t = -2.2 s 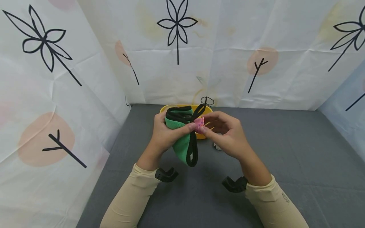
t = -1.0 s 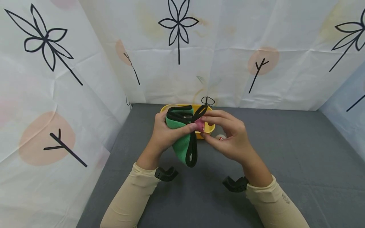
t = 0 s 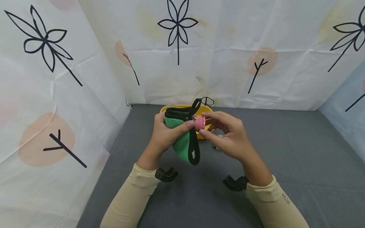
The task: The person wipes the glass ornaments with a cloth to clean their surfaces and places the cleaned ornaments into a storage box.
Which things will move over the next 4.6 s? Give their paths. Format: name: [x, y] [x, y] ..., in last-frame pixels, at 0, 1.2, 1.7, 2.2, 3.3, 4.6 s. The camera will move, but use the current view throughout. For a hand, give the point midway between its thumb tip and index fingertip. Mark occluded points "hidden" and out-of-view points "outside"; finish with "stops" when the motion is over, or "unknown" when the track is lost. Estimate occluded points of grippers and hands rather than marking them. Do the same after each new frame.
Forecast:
glass globe ornament with pink base: [196, 123] [199, 122] [214, 120] [210, 123] [203, 124] [199, 127]
right hand: [201, 126] [205, 121] [214, 112] [211, 127] [202, 130] [202, 124]

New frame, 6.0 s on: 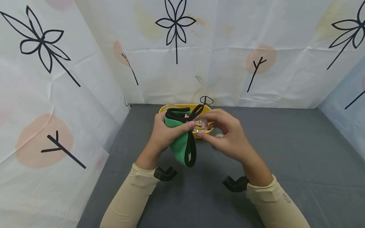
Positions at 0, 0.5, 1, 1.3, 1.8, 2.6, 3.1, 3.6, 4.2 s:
right hand: [199, 129] [200, 127] [202, 121] [200, 125] [197, 127] [194, 126] [199, 123] [198, 127] [196, 128]

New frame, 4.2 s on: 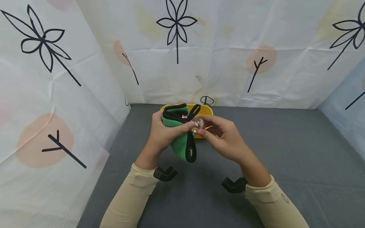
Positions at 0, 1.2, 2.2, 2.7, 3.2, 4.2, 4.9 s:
green cloth with black trim: [181, 131] [183, 131] [184, 129] [183, 130] [182, 130] [172, 124] [168, 122]
glass globe ornament with pink base: [194, 124] [196, 121] [197, 121] [197, 121] [199, 119] [208, 110] [205, 114]
left hand: [188, 117] [190, 116] [190, 114] [190, 114] [186, 114] [173, 107] [170, 107]
right hand: [197, 128] [198, 127] [201, 124] [199, 127] [202, 122] [213, 112] [207, 114]

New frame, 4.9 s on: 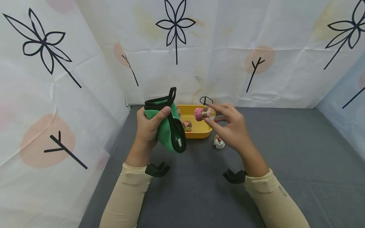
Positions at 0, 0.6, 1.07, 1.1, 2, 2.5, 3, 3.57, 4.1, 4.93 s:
glass globe ornament with pink base: [205, 114] [201, 120] [199, 122] [199, 122] [197, 123] [196, 124] stops
right hand: [207, 114] [201, 119] [198, 122] [198, 122] [196, 125] [196, 126] [195, 126] [197, 124] [205, 126] [218, 135]

